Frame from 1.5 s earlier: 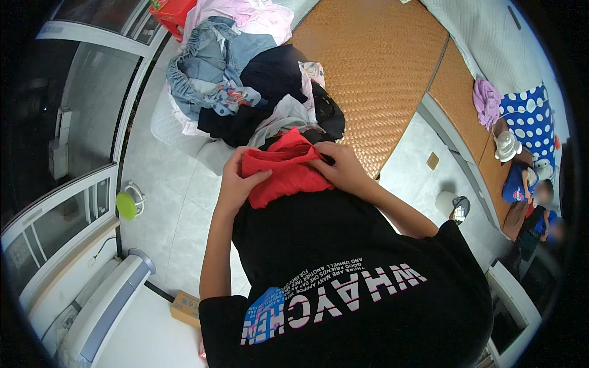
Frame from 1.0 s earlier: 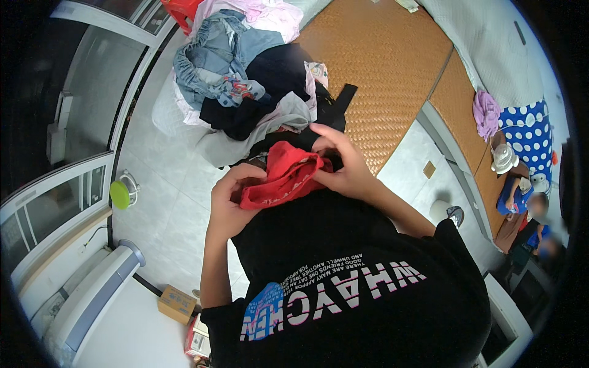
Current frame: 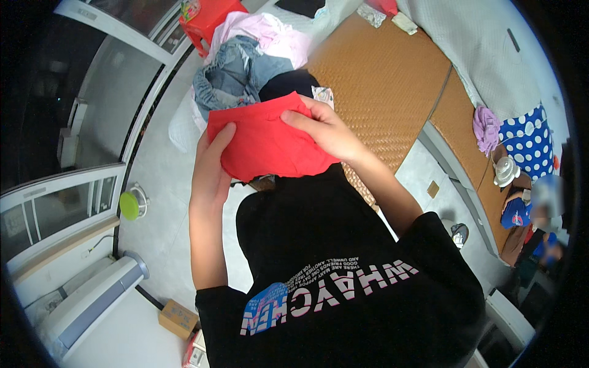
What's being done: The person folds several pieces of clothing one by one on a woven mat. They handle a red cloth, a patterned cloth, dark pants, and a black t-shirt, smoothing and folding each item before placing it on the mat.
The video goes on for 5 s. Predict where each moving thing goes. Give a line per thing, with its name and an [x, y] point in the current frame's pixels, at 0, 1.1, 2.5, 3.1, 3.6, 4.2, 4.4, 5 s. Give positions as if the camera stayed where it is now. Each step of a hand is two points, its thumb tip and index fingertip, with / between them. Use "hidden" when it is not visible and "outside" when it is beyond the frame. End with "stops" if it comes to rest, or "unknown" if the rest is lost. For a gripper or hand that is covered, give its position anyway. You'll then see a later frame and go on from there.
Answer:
red underwear: [269, 140] [289, 126] [285, 223] [265, 168] [340, 84] [391, 62] [389, 62] [394, 34]
left hand: [230, 123]/[237, 111] [234, 143]/[236, 109] [283, 285]/[294, 271] [241, 155]/[242, 150] [316, 47]/[319, 49] [340, 58]/[338, 52] [325, 69]/[327, 57] [327, 70]/[326, 61]
right hand: [284, 115]/[272, 111] [317, 83]/[296, 81] [314, 227]/[289, 212] [282, 182]/[276, 165] [359, 77]/[345, 67] [391, 70]/[393, 64] [391, 67]/[394, 66] [402, 37]/[412, 35]

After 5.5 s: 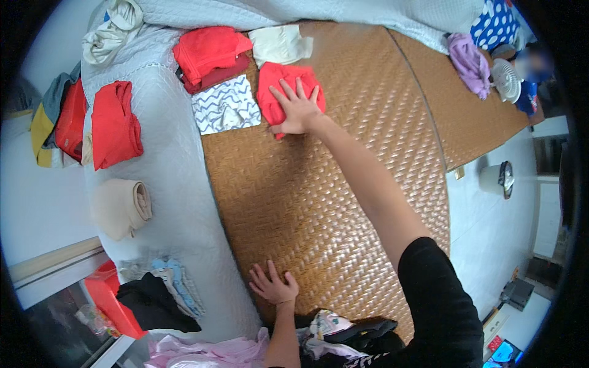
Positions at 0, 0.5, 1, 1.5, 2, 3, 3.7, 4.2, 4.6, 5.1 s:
red underwear: [289, 92] [357, 121] [331, 39] stops
left hand: [286, 271]/[268, 260] [282, 273]/[266, 263] [288, 274]/[271, 263] [295, 258]/[277, 244] outside/[397, 366] outside unknown
right hand: [271, 126]/[274, 84] [347, 149]/[347, 120] [357, 167]/[356, 141] [363, 250]/[366, 230] [353, 217]/[353, 197] outside unknown

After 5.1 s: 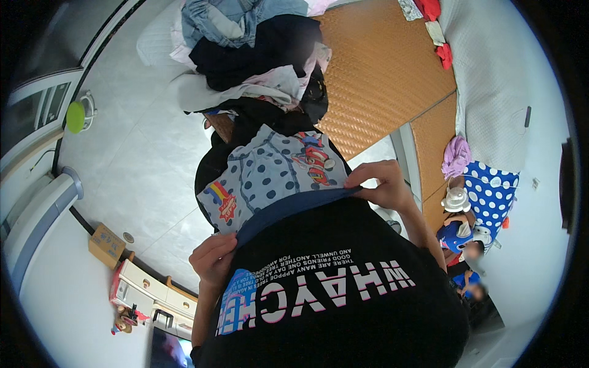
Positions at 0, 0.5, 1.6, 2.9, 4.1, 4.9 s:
blue dotted cartoon underwear: [274, 177] [231, 70] [241, 83] [254, 142] [390, 58] [429, 15]
left hand: [234, 243]/[235, 240] [228, 86]/[224, 72] [170, 80]/[169, 64] [228, 158]/[233, 146] [325, 4]/outside [322, 3]/outside
right hand: [352, 193]/[349, 183] [243, 94]/[246, 75] [249, 61]/[247, 40] [286, 152]/[276, 140] [378, 64]/[381, 59] [424, 26]/[425, 30]

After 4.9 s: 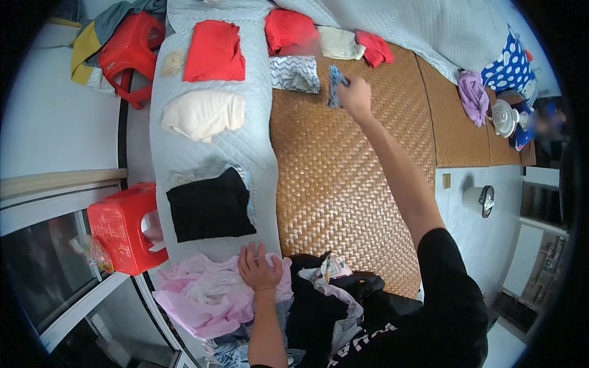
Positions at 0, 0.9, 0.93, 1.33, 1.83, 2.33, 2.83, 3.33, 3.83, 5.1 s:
blue dotted cartoon underwear: [336, 86] hidden hidden hidden [321, 112] [321, 112] [321, 112] [321, 112] [321, 112] hidden
dark navy pants: [311, 317] [311, 317] [311, 317] [311, 317] [315, 332] outside outside hidden hidden hidden
left hand: [271, 255]/[261, 243] [278, 276]/[273, 268] [291, 294]/[287, 287] [331, 367]/[314, 367] outside outside unknown
right hand: [339, 83]/[342, 80] [337, 326]/[333, 310] [336, 324]/[333, 308] [293, 360]/[280, 351] [334, 353]/[323, 348] outside unknown

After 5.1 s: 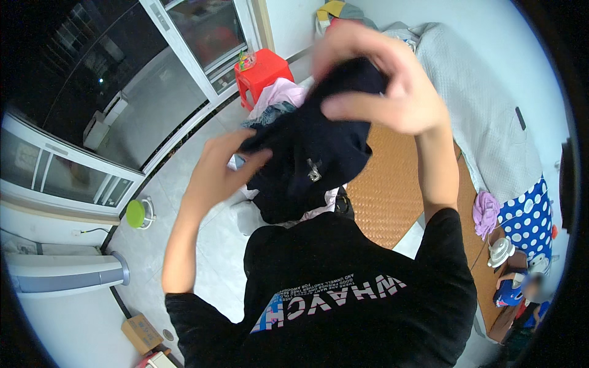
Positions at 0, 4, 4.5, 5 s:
dark navy pants: [313, 143] [515, 207] [478, 173] [405, 158]
left hand: [270, 163]/[260, 145] [371, 219]/[372, 210] [328, 190]/[330, 184] [256, 153]/[261, 154]

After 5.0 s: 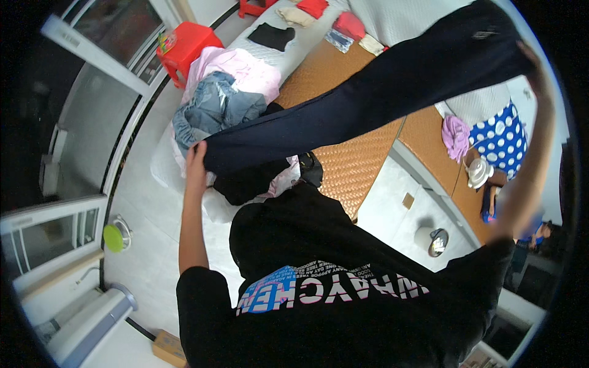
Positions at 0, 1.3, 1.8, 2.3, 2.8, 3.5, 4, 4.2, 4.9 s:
dark navy pants: [364, 101] [300, 189] [304, 144] [309, 137] [312, 132] [308, 99] [305, 136] [308, 139] [329, 153]
left hand: [198, 143]/[204, 141] [236, 256]/[228, 249] [112, 190]/[116, 188] [99, 179]/[103, 178] [145, 152]/[146, 153] [76, 158]/[81, 153] [143, 137]/[142, 132] [246, 136]/[241, 140] [317, 158]/[315, 140]

